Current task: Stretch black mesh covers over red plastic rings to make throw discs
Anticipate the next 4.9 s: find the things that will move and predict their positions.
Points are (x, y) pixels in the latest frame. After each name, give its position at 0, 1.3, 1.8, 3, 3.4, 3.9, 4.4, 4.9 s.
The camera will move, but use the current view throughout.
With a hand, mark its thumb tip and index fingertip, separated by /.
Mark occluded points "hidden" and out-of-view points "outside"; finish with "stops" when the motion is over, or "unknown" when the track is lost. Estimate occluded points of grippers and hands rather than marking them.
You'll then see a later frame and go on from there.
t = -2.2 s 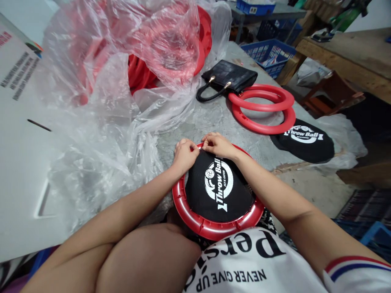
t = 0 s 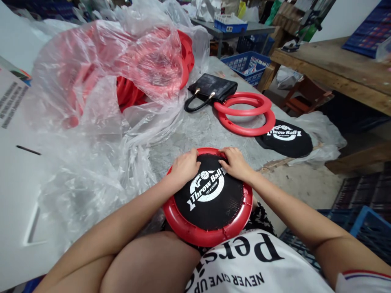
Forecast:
left hand: (198, 162)/(197, 156) (192, 154)/(192, 156) (192, 154)/(192, 156) (197, 160)/(194, 161) (188, 158)/(188, 161) (186, 156)/(187, 159) stops
right hand: (220, 160)/(218, 153) (200, 150)/(201, 154) (200, 151)/(201, 153) (196, 154)/(195, 155) (194, 156)/(193, 156) (193, 153)/(194, 156) stops

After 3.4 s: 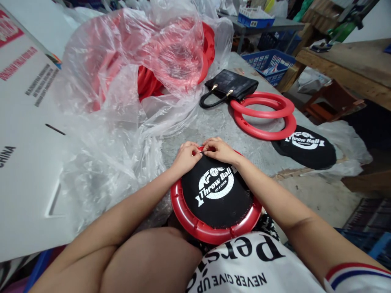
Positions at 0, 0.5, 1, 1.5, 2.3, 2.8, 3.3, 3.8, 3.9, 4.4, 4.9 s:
left hand: (200, 155)/(199, 157) (198, 153)/(198, 156) (196, 152)/(197, 155) (195, 153)/(196, 155) (196, 154)/(197, 157) (196, 153)/(197, 155) (195, 153)/(196, 155) (196, 153)/(197, 155) (196, 152)/(197, 154) (204, 155)/(208, 154) (209, 151)/(213, 153)
right hand: (205, 153)/(204, 154) (204, 151)/(206, 153) (204, 150)/(204, 152) (204, 149)/(205, 152) (205, 152)/(207, 154) (205, 151)/(206, 153) (205, 150)/(206, 153) (206, 150)/(206, 153) (206, 149)/(205, 152) (225, 155)/(222, 147) (216, 152)/(217, 153)

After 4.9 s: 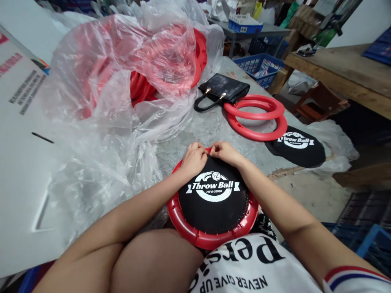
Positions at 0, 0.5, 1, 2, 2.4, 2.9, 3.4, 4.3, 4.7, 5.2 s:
left hand: (204, 154)/(208, 156) (205, 153)/(206, 156) (203, 152)/(205, 156) (193, 154)/(200, 152) (198, 157)/(200, 158) (196, 154)/(198, 156) (195, 154)/(197, 157) (199, 154)/(204, 155) (204, 154)/(205, 156) (203, 153)/(205, 156)
right hand: (211, 154)/(212, 156) (211, 152)/(212, 155) (211, 152)/(212, 154) (213, 147)/(211, 149) (204, 156)/(203, 157) (204, 154)/(205, 156) (204, 152)/(205, 155) (215, 156)/(211, 153) stops

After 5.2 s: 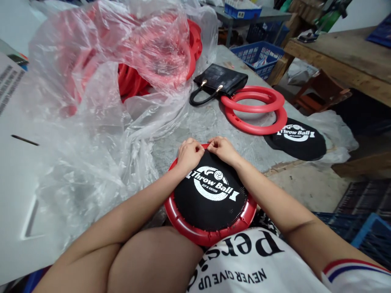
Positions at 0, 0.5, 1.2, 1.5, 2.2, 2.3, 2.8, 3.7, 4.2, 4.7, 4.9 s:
left hand: (201, 149)/(203, 152) (200, 148)/(202, 152) (180, 146)/(183, 138) (186, 157)/(189, 158) (196, 164)/(194, 162) (199, 164)/(196, 163) (201, 155)/(201, 157) stops
right hand: (209, 148)/(210, 151) (210, 147)/(210, 150) (210, 151)/(208, 149) (212, 148)/(208, 148) (210, 158)/(209, 153) (212, 158)/(211, 153) (210, 152)/(209, 154) stops

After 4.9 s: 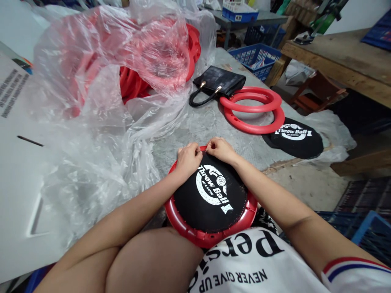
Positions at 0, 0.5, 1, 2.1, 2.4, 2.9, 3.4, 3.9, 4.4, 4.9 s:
left hand: (199, 153)/(200, 155) (195, 157)/(195, 160) (193, 154)/(194, 157) (191, 153)/(194, 155) (186, 152)/(194, 150) (202, 157)/(203, 157) (206, 155)/(208, 154) (205, 152)/(205, 155) (203, 149)/(204, 153) (202, 149)/(204, 152)
right hand: (209, 149)/(209, 151) (209, 148)/(206, 148) (201, 153)/(201, 155) (200, 151)/(200, 153) (208, 151)/(207, 151) (215, 152)/(212, 153) (212, 150)/(212, 151) stops

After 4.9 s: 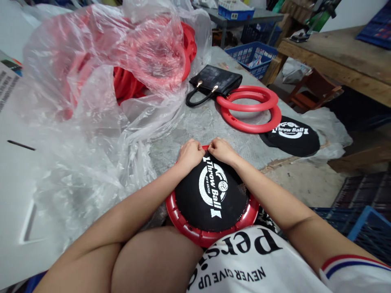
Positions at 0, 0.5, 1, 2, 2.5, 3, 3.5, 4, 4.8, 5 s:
left hand: (200, 150)/(201, 152) (200, 149)/(201, 152) (205, 157)/(201, 160) (193, 154)/(194, 157) (191, 153)/(193, 156) (190, 152)/(191, 156) (194, 161)/(191, 163) (191, 157)/(191, 161) stops
right hand: (211, 147)/(210, 151) (212, 147)/(210, 150) (207, 147)/(208, 150) (202, 152)/(202, 154) (202, 150)/(202, 153) (201, 149)/(202, 153) (203, 150)/(204, 152) (202, 153)/(200, 154) (198, 155)/(200, 157) (198, 155)/(200, 157)

